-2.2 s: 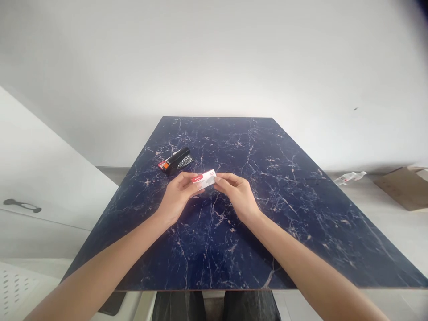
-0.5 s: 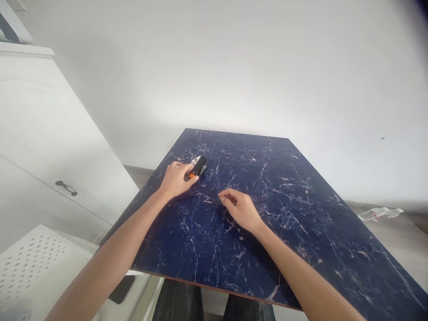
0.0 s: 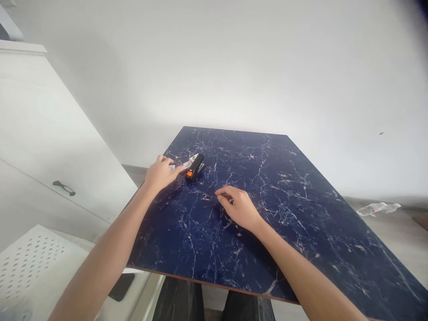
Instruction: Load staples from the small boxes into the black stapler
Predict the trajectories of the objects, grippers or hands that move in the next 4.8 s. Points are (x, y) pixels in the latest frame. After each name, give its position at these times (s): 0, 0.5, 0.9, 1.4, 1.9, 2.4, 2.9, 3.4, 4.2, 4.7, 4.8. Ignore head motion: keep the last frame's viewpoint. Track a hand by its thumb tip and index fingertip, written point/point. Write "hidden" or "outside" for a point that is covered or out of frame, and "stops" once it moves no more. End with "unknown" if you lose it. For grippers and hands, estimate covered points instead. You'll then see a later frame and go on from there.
black stapler with orange button: (195, 168) (195, 168) (195, 168) (197, 164) (207, 173) (227, 200) (232, 198) (232, 198) (229, 194) stops
red and white staple box: (171, 168) (171, 171) (171, 171) (171, 171) (171, 171) (171, 171) (192, 178) (212, 185) stops
small white box with product picture: (193, 158) (193, 158) (193, 158) (193, 158) (193, 158) (205, 156) (244, 183) (249, 188) stops
left hand: (180, 167)/(175, 163) (239, 225)/(247, 218) (239, 224)/(249, 223) (196, 171)/(191, 158) (203, 180)/(211, 169) (212, 160)/(210, 152) (246, 195)/(250, 171) (213, 189)/(216, 181) (220, 204)/(224, 192) (213, 192)/(217, 191) (213, 193)/(217, 192)
right hand: (222, 196)/(215, 196) (233, 231)/(221, 197) (230, 231)/(220, 197) (230, 215)/(225, 192) (234, 206)/(229, 188) (237, 205)/(237, 200) (251, 190)/(248, 175) (248, 189)/(249, 180) (248, 199)/(242, 188) (242, 200)/(241, 197) (239, 200)/(241, 199)

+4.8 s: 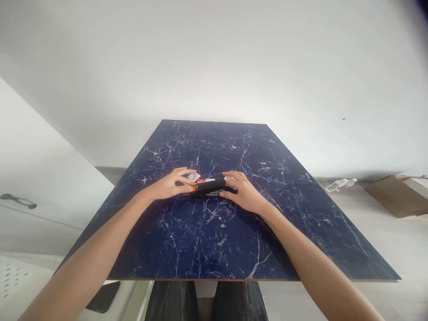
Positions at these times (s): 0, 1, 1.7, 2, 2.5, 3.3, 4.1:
red and white staple box: (193, 177) (203, 173) (215, 185) (211, 181) (204, 177) (210, 182) (205, 177)
left hand: (194, 188)/(198, 187) (195, 181)/(204, 166) (210, 188)/(209, 183) (200, 176)/(206, 175) (200, 176)/(198, 167) (208, 182)/(203, 173) (201, 176)/(196, 173)
right hand: (221, 192)/(223, 191) (231, 178)/(229, 167) (222, 187)/(222, 175) (227, 180)/(227, 174) (229, 183)/(228, 183) (225, 187)/(219, 187) (233, 178)/(227, 175)

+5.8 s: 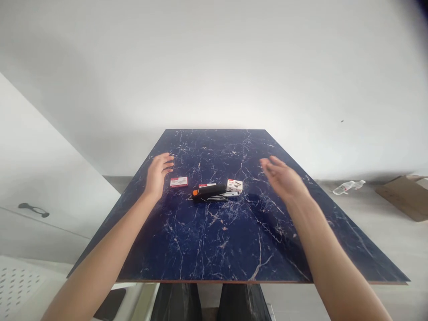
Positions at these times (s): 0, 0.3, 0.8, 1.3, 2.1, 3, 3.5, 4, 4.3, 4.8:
red and white staple box: (179, 181) (179, 181) (179, 181) (179, 181) (179, 181) (179, 181) (179, 181) (179, 181) (187, 174) (204, 190)
red and white staple box: (207, 185) (207, 185) (207, 185) (207, 185) (207, 185) (207, 185) (207, 185) (207, 185) (207, 185) (202, 200)
silver strip of staples: hidden hidden hidden (238, 191) (239, 194) (230, 197) hidden hidden hidden hidden
left hand: (160, 156)/(168, 157) (191, 174)/(188, 184) (203, 199)/(207, 186) (205, 191)/(208, 176) (204, 196)/(207, 188) (196, 199)/(201, 188) (196, 200)/(202, 186) (198, 189)/(201, 178) (190, 180)/(191, 170) (208, 211)/(213, 191)
right hand: (266, 167)/(269, 160) (258, 170)/(256, 167) (234, 185)/(231, 183) (230, 193)/(227, 193) (229, 197)/(226, 198) (243, 199)/(241, 198) (226, 211)/(227, 209) (235, 192)/(235, 191) (227, 199)/(226, 198) (240, 191)/(236, 183)

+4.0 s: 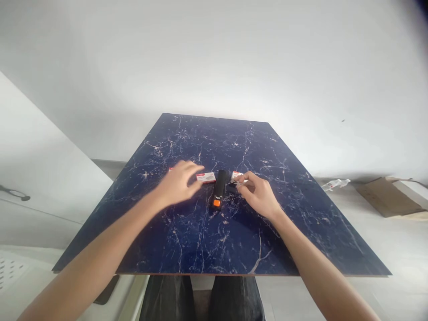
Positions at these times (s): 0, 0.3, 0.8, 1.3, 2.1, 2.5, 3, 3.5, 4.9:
black stapler with orange button: (220, 188) (220, 188) (220, 188) (221, 190) (218, 194) (220, 191) (221, 189) (226, 185) (320, 177)
red and white staple box: (171, 169) (190, 164) (210, 183) (212, 186) (199, 195) (201, 195) (206, 194) (214, 193) (306, 179)
red and white staple box: (206, 177) (206, 177) (205, 193) (208, 193) (200, 204) hidden hidden hidden (306, 187)
small white box with product picture: (237, 177) (237, 177) (240, 179) (235, 190) (209, 168) (209, 177) (210, 176) (215, 175) (297, 168)
left hand: (201, 181)/(204, 170) (192, 170)/(193, 160) (210, 204)/(216, 183) (208, 200)/(216, 183) (199, 205)/(202, 188) (208, 209)/(205, 191) (209, 212)/(216, 180) (216, 210)/(221, 169) (223, 206)/(230, 190)
right hand: (240, 186)/(240, 185) (231, 193)/(230, 192) (244, 185)/(240, 176) (235, 200)/(232, 187) (207, 175)/(212, 169) (225, 184)/(229, 183) (222, 190)/(228, 193) (224, 199)/(231, 186) (218, 209)/(210, 175)

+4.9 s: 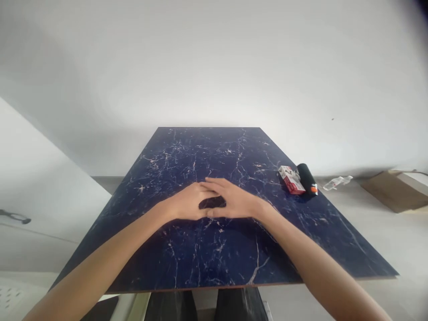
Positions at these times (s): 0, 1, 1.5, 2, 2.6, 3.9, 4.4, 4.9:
black stapler with orange button: (307, 179) (307, 179) (307, 179) (260, 170) (151, 175) (163, 174) stops
red and white staple box: (293, 181) (293, 181) (293, 181) (249, 175) (145, 185) (147, 179) hidden hidden
red and white staple box: (294, 190) (294, 190) (294, 190) (249, 182) hidden hidden hidden hidden
small white box with product picture: (285, 171) (285, 171) (285, 171) (246, 165) (161, 161) (152, 163) stops
left hand: (216, 214)/(224, 198) (209, 220)/(216, 196) (206, 208)/(210, 197) (176, 184)/(178, 178) (147, 172)/(155, 164) (158, 183)/(163, 174) (160, 184)/(161, 175) (160, 184)/(161, 177)
right hand: (211, 218)/(202, 184) (210, 221)/(206, 190) (248, 176)/(245, 162) (258, 173)/(261, 169) (155, 173)/(164, 170) (181, 168)/(175, 165) (191, 170)/(183, 170) (191, 171)/(182, 170)

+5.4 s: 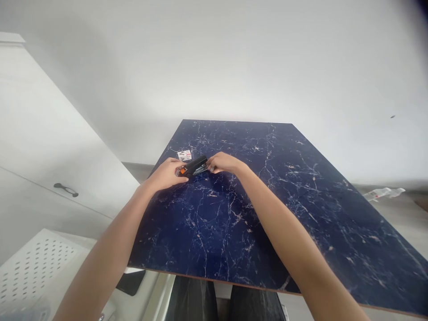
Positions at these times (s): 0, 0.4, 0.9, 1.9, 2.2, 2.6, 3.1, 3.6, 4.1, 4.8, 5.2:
red and white staple box: hidden (176, 170) (172, 173) (173, 185) (173, 185) (173, 185) (173, 185) (173, 185) (173, 185) hidden hidden
red and white staple box: hidden hidden hidden (171, 166) (171, 166) (171, 166) (171, 166) (171, 166) (172, 164) (183, 164) (186, 164)
silver strip of staples: hidden hidden hidden (184, 175) (184, 175) (184, 175) (184, 175) (184, 175) (184, 175) (195, 154) (192, 160)
left hand: (188, 179)/(188, 168) (183, 177)/(184, 159) (175, 182)/(170, 172) (185, 152)/(186, 143) (186, 149)/(186, 144) (205, 171)/(209, 164) (238, 217)/(244, 194) (218, 185)/(223, 180) (183, 175)/(170, 176) (181, 171)/(186, 160) (188, 167)/(193, 157)
right hand: (212, 166)/(210, 167) (210, 167)/(205, 166) (196, 178)/(187, 175) (212, 164)/(205, 153) (241, 185)/(233, 176) (239, 192)/(231, 183) (234, 213)/(230, 185) (240, 220)/(232, 189) (215, 188)/(207, 186) (197, 155)/(197, 161) (197, 163)/(203, 166)

